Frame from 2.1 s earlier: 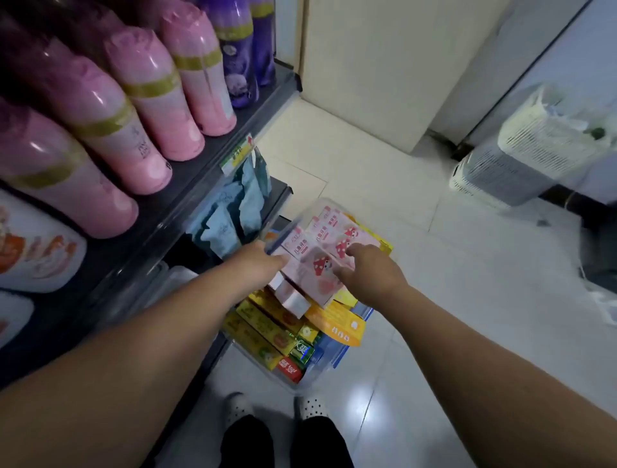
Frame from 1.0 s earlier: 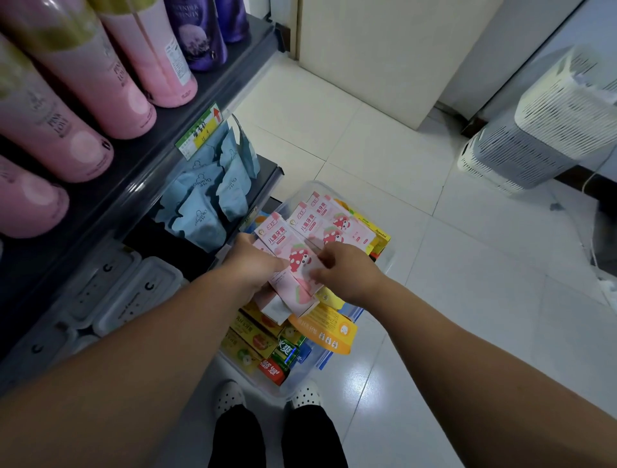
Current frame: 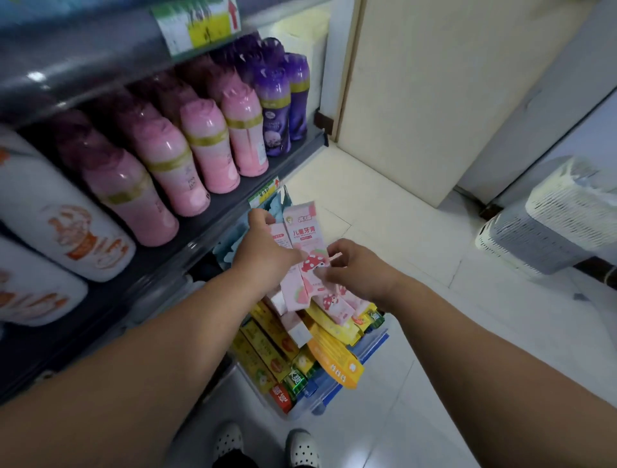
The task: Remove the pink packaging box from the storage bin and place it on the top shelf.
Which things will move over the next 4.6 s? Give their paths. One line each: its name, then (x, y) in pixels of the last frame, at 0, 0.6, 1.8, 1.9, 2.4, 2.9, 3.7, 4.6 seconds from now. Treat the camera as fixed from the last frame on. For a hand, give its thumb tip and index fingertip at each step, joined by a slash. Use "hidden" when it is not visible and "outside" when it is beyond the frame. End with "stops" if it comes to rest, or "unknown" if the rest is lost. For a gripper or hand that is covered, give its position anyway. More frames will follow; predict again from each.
pink toothpaste box: (289, 269) (182, 184) hidden hidden hidden hidden hidden hidden
pink toothpaste box: (308, 246) (251, 159) hidden hidden hidden hidden hidden hidden
left hand: (303, 252)/(277, 223) (229, 147)/(209, 84) unknown
right hand: (314, 268)/(319, 258) (246, 113)/(249, 94) unknown

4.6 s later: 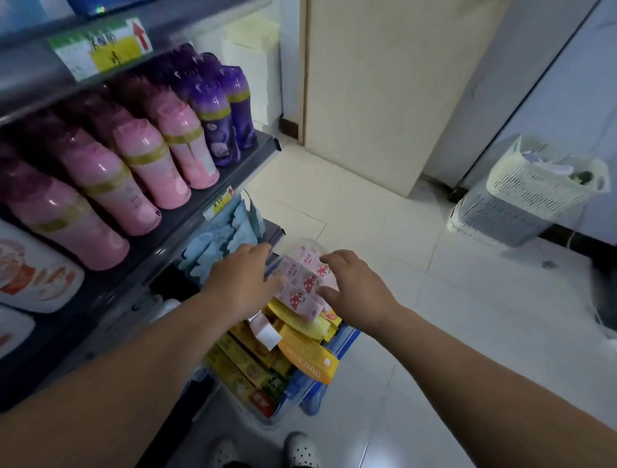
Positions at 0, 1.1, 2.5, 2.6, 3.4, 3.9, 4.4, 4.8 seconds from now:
pink toothpaste box: (262, 328) (251, 314) (229, 236) (222, 214) hidden hidden hidden hidden
pink toothpaste box: (304, 277) (301, 274) (278, 221) (274, 202) outside hidden hidden hidden
left hand: (286, 273)/(268, 244) (264, 305)/(246, 311) (230, 264)/(238, 252) (224, 250)/(233, 234) unknown
right hand: (316, 283)/(320, 253) (314, 290)/(327, 276) (282, 236)/(282, 228) (278, 221)/(279, 211) outside unknown

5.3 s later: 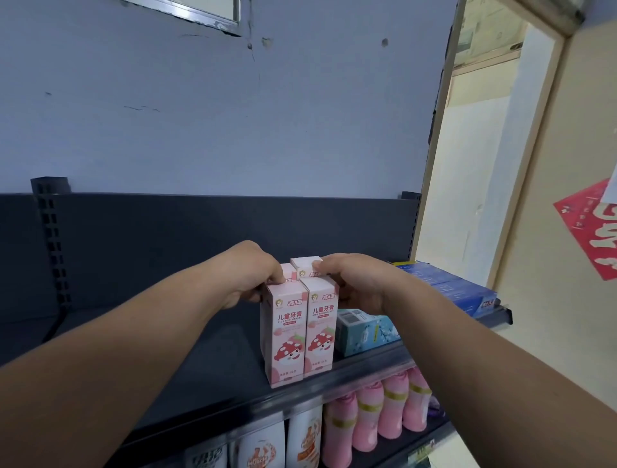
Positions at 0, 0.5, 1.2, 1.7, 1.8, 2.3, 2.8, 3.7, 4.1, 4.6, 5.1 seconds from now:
pink toothpaste box: outside outside outside outside outside outside outside outside (497, 463) (478, 366) (383, 177)
pink toothpaste box: outside outside outside outside outside outside outside outside (537, 457) (532, 355) (428, 177)
left hand: (278, 279)/(280, 281) (290, 272)/(287, 283) (388, 289)/(369, 228) (493, 424)/(479, 362) (503, 453)/(485, 395) outside outside outside (486, 427)/(491, 432) (460, 322)/(469, 284) (372, 154)/(384, 114)
right hand: (314, 266)/(311, 272) (314, 251)/(312, 278) (399, 288)/(409, 249) (533, 431)/(536, 383) (552, 467)/(552, 418) outside outside outside (533, 456)/(518, 430) (522, 324)/(522, 276) (424, 163)/(441, 107)

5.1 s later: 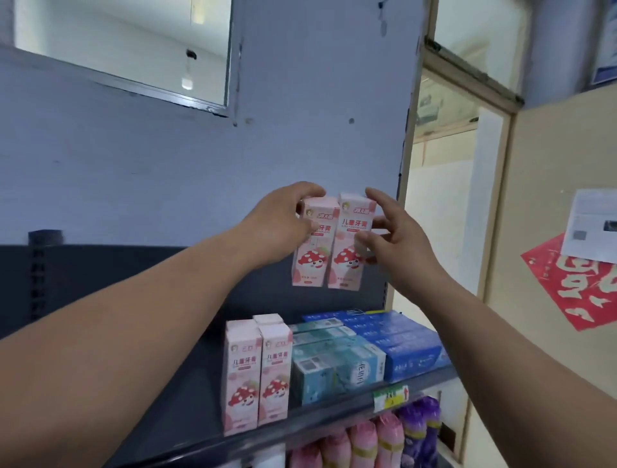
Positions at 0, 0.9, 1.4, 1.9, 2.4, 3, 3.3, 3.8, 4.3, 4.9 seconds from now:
pink toothpaste box: (314, 242) (237, 301) (241, 312) stops
pink toothpaste box: (351, 242) (266, 294) (266, 312) stops
left hand: (313, 222)/(323, 191) (236, 294)/(245, 270) (239, 314)/(245, 303) (244, 311)/(246, 299) (287, 298)/(284, 269) (425, 403)/(415, 347) outside/(456, 430) outside outside outside
right hand: (357, 228)/(364, 188) (271, 291)/(268, 271) (273, 306)/(267, 302) (275, 306)/(271, 296) (317, 312)/(319, 284) (465, 407)/(467, 362) outside/(538, 449) outside outside outside

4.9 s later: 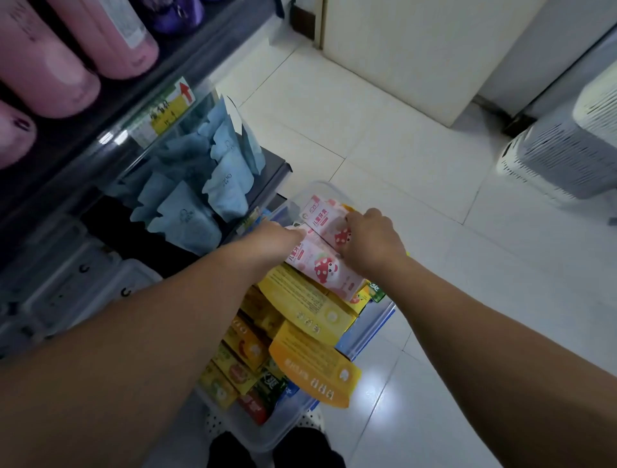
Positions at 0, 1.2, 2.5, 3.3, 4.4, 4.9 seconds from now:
pink toothpaste box: (323, 264) (250, 268) hidden hidden hidden hidden
pink toothpaste box: (330, 225) (330, 210) hidden hidden hidden hidden
left hand: (304, 226)/(283, 227) (260, 146)/(245, 162) unknown
right hand: (339, 246)/(348, 222) (346, 229)/(309, 170) unknown

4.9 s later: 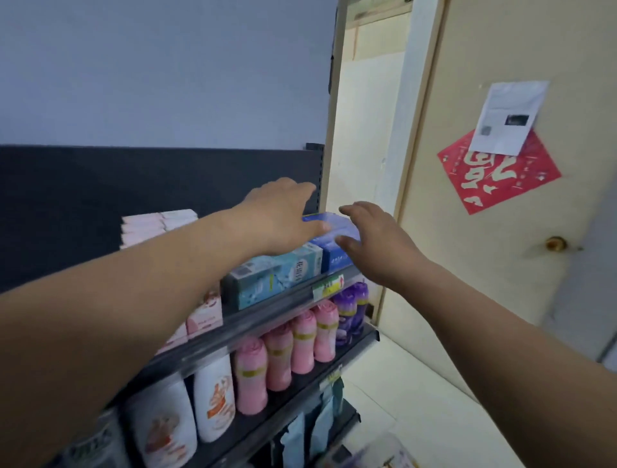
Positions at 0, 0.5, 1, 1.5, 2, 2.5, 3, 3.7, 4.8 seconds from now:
pink toothpaste box: hidden outside outside outside outside (399, 458) (378, 391) (263, 159) (117, 210)
pink toothpaste box: hidden outside outside outside outside (411, 447) (390, 367) (296, 152) (161, 199)
left hand: (331, 223)/(313, 184) (411, 337)/(385, 313) (419, 404)/(391, 381) (393, 463)/(374, 459) outside (405, 432)/(384, 435) (370, 348)/(356, 346) (264, 135)/(258, 120) (138, 198)/(140, 200)
right hand: (337, 234)/(342, 205) (432, 335)/(429, 304) (440, 411)/(438, 389) outside/(421, 466) outside (412, 453)/(406, 434) (394, 372)/(361, 329) (300, 115)/(296, 109) (167, 182)/(163, 182)

